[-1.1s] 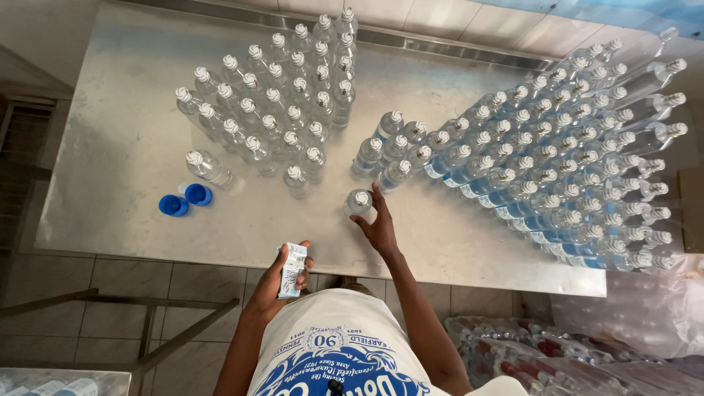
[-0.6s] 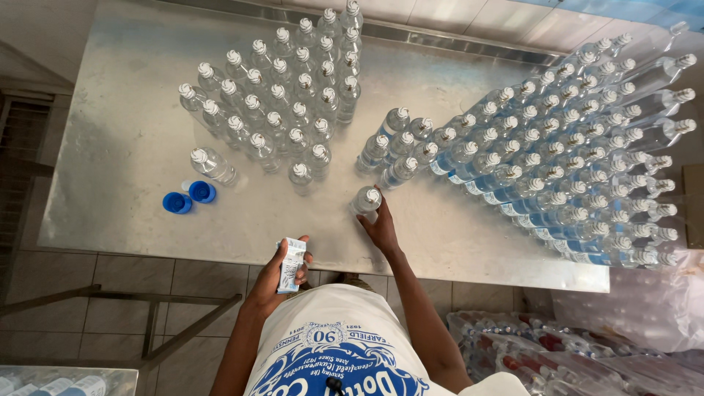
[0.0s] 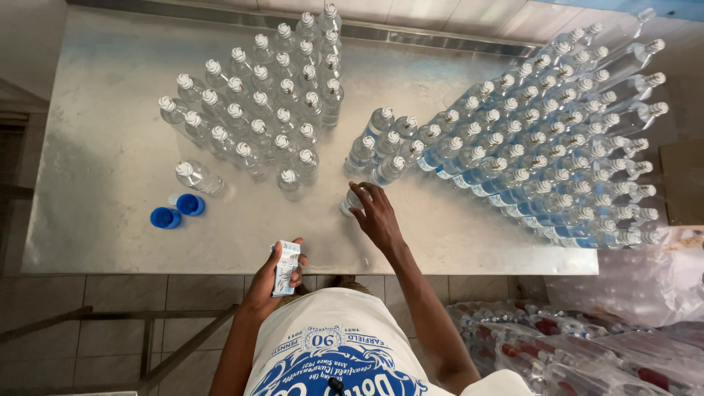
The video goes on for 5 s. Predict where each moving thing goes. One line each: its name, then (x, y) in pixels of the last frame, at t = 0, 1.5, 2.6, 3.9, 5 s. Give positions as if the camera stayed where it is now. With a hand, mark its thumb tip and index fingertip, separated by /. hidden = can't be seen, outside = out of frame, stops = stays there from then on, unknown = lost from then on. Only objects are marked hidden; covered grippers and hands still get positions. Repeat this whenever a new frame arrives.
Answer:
clear plastic bottle with white cap: (353, 202) (366, 176) stops
stack of blue and white labels: (286, 267) (289, 266) (290, 263) (332, 271) (332, 188)
left hand: (278, 244)/(301, 242) (281, 242)/(305, 239) (283, 239)/(307, 236) (327, 248)/(346, 245) (341, 175)/(346, 171)
right hand: (351, 209)/(351, 183) (370, 183)/(381, 171) (360, 171)/(371, 160) stops

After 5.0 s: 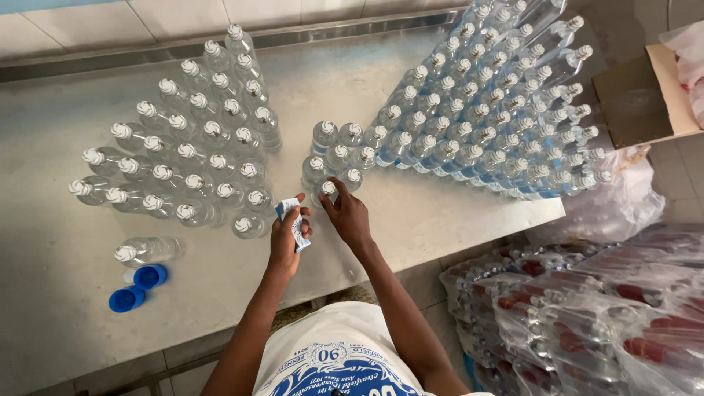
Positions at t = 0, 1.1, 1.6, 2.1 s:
stack of blue and white labels: (294, 222) (293, 193) (297, 140) (303, 141)
left hand: (299, 208)/(303, 199) (301, 182)/(296, 178) (305, 135)/(303, 129) (313, 129)/(310, 132)
right hand: (320, 198)/(329, 181) (363, 178)/(376, 162) (358, 175)/(370, 160) (360, 176)/(370, 162)

